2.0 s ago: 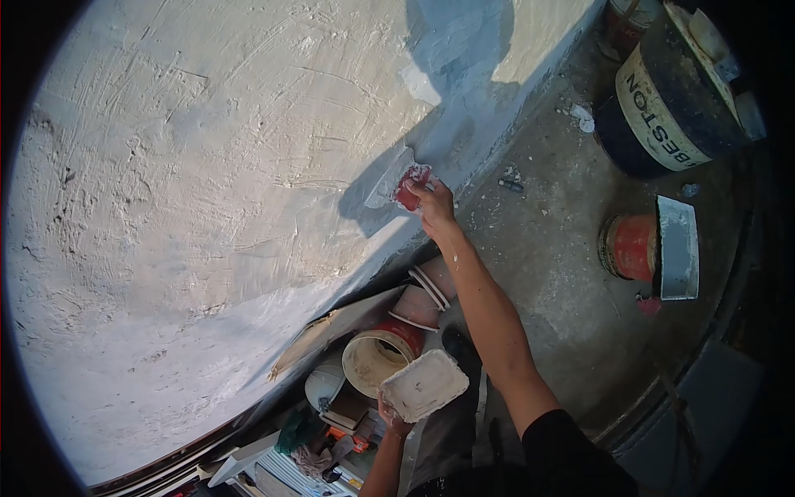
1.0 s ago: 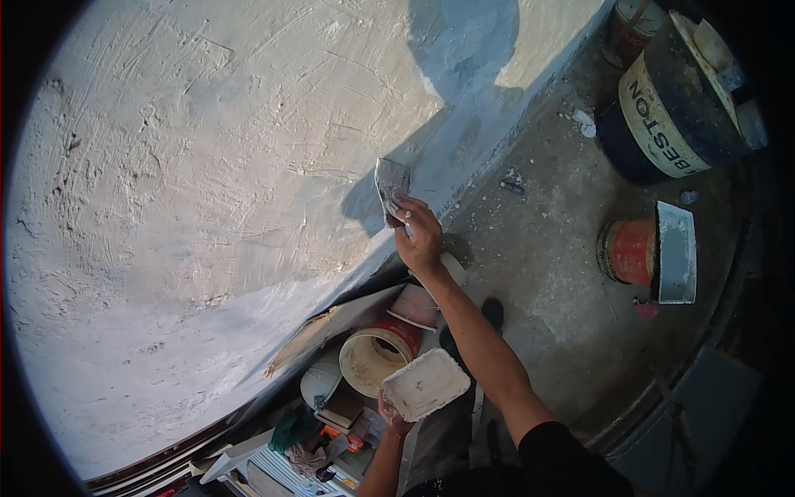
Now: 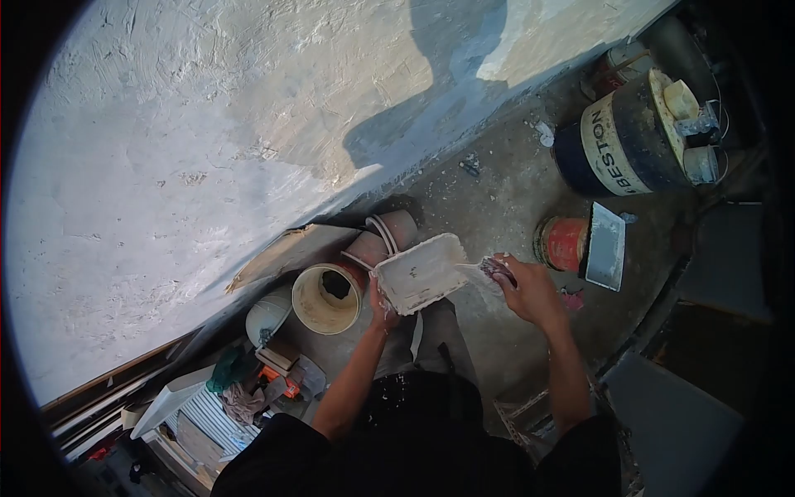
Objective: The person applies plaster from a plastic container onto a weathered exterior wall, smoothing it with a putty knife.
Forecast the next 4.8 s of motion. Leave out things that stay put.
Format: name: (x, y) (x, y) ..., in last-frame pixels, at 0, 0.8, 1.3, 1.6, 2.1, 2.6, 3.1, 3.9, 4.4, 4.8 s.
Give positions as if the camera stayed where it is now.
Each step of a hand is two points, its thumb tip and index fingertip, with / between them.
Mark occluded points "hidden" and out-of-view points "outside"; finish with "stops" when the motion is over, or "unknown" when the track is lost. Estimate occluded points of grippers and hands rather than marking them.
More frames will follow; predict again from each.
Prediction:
red-handled putty knife: (483, 273) (491, 309) (447, 313) (457, 326) (459, 321) (489, 294) (501, 269) (515, 275) (508, 291) (530, 275)
white rectangular plastic plaster container: (422, 273) (438, 286) (463, 281) (463, 273) (468, 264) (471, 259) (466, 255) (471, 248) (476, 248) (477, 250)
left hand: (370, 274)/(395, 258) (381, 289)/(408, 260) (397, 275)/(435, 257) (392, 270)/(428, 244) (399, 262)/(434, 243) (407, 257)/(442, 242) (399, 256)/(434, 239) (401, 256)/(433, 233) (401, 256)/(443, 233) (400, 256)/(441, 232)
right hand: (503, 276)/(500, 259) (503, 298)/(507, 285) (470, 320)/(447, 312) (475, 334)/(455, 331) (473, 332)/(455, 331) (499, 307)/(486, 307) (529, 284)/(521, 282) (520, 303)/(524, 295) (524, 310)/(525, 307) (539, 308)/(547, 295)

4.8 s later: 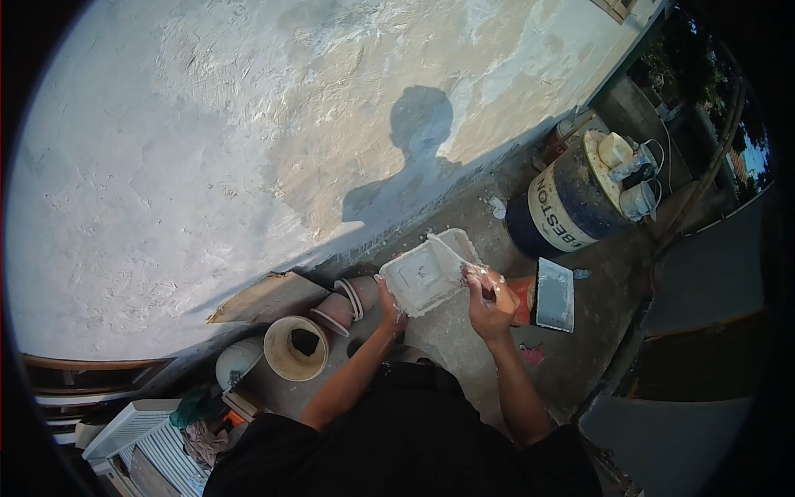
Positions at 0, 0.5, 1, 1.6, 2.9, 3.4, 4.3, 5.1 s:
red-handled putty knife: (462, 260) (474, 254) (455, 266) (448, 268) (444, 274) (442, 278) stops
left hand: (373, 276)/(403, 261) (385, 276)/(410, 268) (389, 277)/(414, 270) unknown
right hand: (472, 283)/(476, 271) (491, 258)/(488, 242) (471, 271)/(463, 262) (461, 269)/(452, 262) (463, 277)/(452, 271) (464, 281)/(451, 275) (454, 286)/(442, 279) (454, 283)/(443, 275)

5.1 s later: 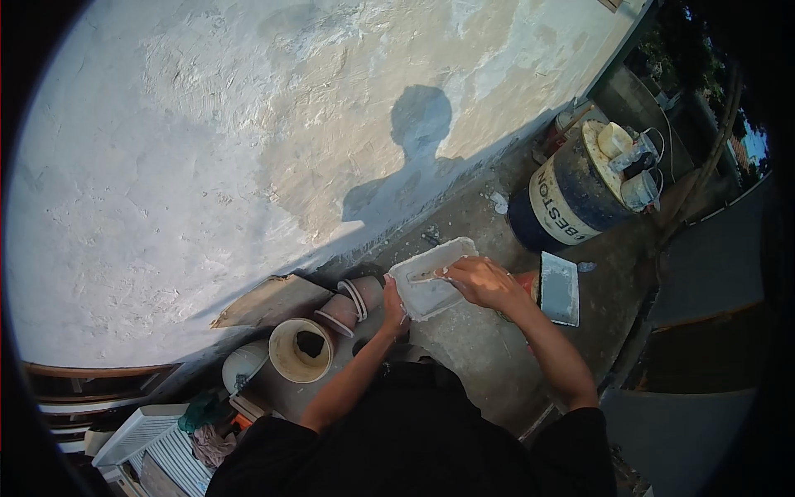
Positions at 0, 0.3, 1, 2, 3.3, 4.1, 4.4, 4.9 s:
red-handled putty knife: (435, 277) (436, 287) (423, 297) (436, 279) (468, 187) (429, 147) (437, 155) (430, 127)
white rectangular plastic plaster container: (435, 278) (434, 280) (427, 285) (427, 279) (431, 234) (400, 228) stops
left hand: (385, 278)/(407, 272) (386, 276)/(412, 270) (378, 280)/(405, 273) (377, 276)/(403, 270) (389, 223)/(409, 223) (369, 219)/(373, 221) stops
right hand: (450, 281)/(440, 273) (452, 293)/(438, 284) (441, 302)/(432, 297) (455, 279)/(444, 270) (480, 188)/(483, 181) (432, 154)/(436, 151) (439, 158)/(441, 156) (424, 130)/(423, 132)

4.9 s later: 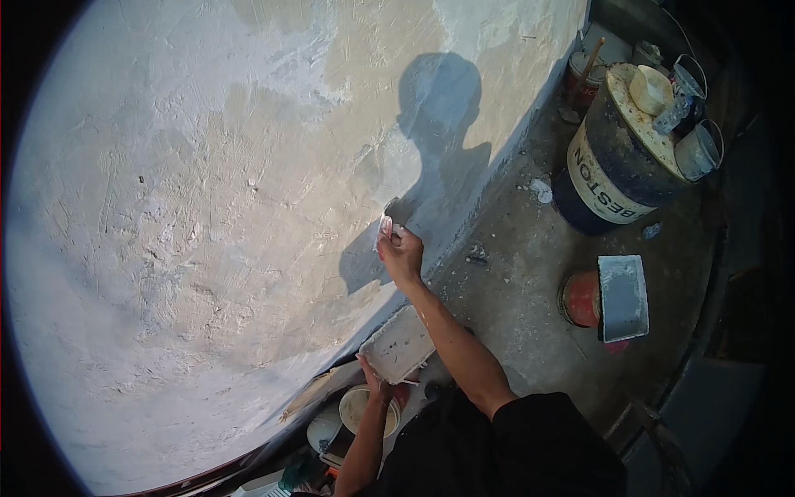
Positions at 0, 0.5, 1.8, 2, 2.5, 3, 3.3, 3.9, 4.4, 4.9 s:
red-handled putty knife: (388, 227) (430, 235) (418, 228) (396, 224) (445, 282) (424, 333) (427, 354) (466, 313) (479, 317) (456, 329)
white rectangular plastic plaster container: (401, 344) (401, 351) (400, 359) (397, 359) (414, 338) (438, 327) (443, 327) (442, 323) (439, 317) (443, 309)
left hand: (359, 356)/(374, 341) (356, 361)/(379, 347) (357, 371)/(379, 356) (355, 373)/(373, 358) (366, 349)/(387, 333) (392, 335)/(418, 320) (394, 336)/(420, 322) (392, 342)/(411, 320) (395, 338)/(410, 317) (402, 329)/(417, 308)
right hand: (381, 237)/(381, 240) (434, 239)/(436, 234) (420, 231)/(423, 229) (392, 233)/(392, 232) (461, 280)/(460, 271) (447, 333)/(428, 330) (442, 346)/(427, 347) (483, 308)/(476, 298) (482, 304)/(483, 299) (460, 317)/(456, 306)

